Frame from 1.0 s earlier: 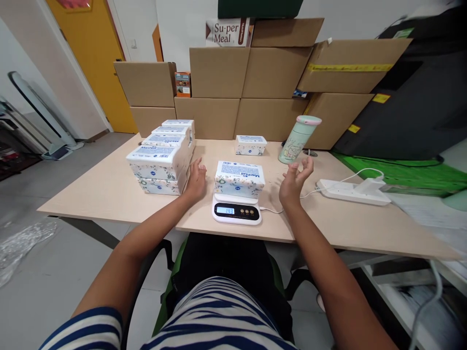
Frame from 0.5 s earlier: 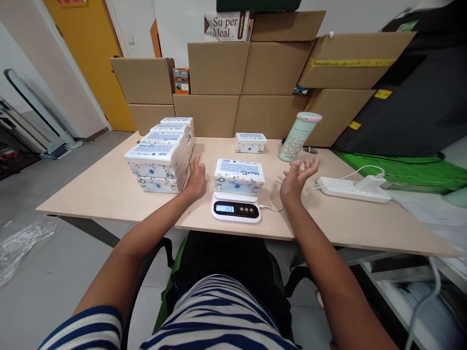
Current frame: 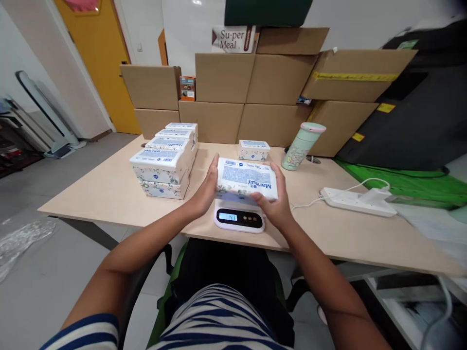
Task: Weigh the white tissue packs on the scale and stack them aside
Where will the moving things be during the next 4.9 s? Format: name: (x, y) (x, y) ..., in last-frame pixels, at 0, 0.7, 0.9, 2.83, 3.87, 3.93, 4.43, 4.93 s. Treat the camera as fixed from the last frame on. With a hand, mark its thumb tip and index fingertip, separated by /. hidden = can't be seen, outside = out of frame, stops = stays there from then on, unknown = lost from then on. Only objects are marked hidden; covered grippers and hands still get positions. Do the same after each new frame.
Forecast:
white tissue pack with blue print: (247, 182) (155, 212) (157, 206) (150, 203) stops
white tissue pack with blue print: (254, 150) (254, 150) (254, 150) (256, 152) (241, 183) stops
left hand: (208, 174)/(217, 156) (130, 199)/(141, 195) (135, 194)/(138, 192) (251, 143)/(251, 142) (209, 167)/(227, 165) unknown
right hand: (248, 197)/(265, 162) (157, 229)/(168, 195) (161, 221)/(172, 194) (272, 154)/(268, 157) unknown

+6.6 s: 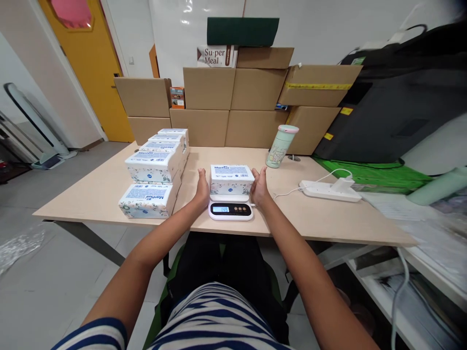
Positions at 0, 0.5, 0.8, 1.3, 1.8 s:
white tissue pack with blue print: (231, 180) (231, 180) (231, 180) (170, 177) (145, 190)
left hand: (199, 168)/(205, 166) (198, 168)/(203, 165) (197, 168)/(203, 166) (127, 199)/(118, 148) (108, 183)/(126, 176)
right hand: (264, 164)/(246, 161) (265, 166)/(252, 165) (265, 165)/(251, 164) (192, 212)/(205, 153) (152, 202)/(162, 174)

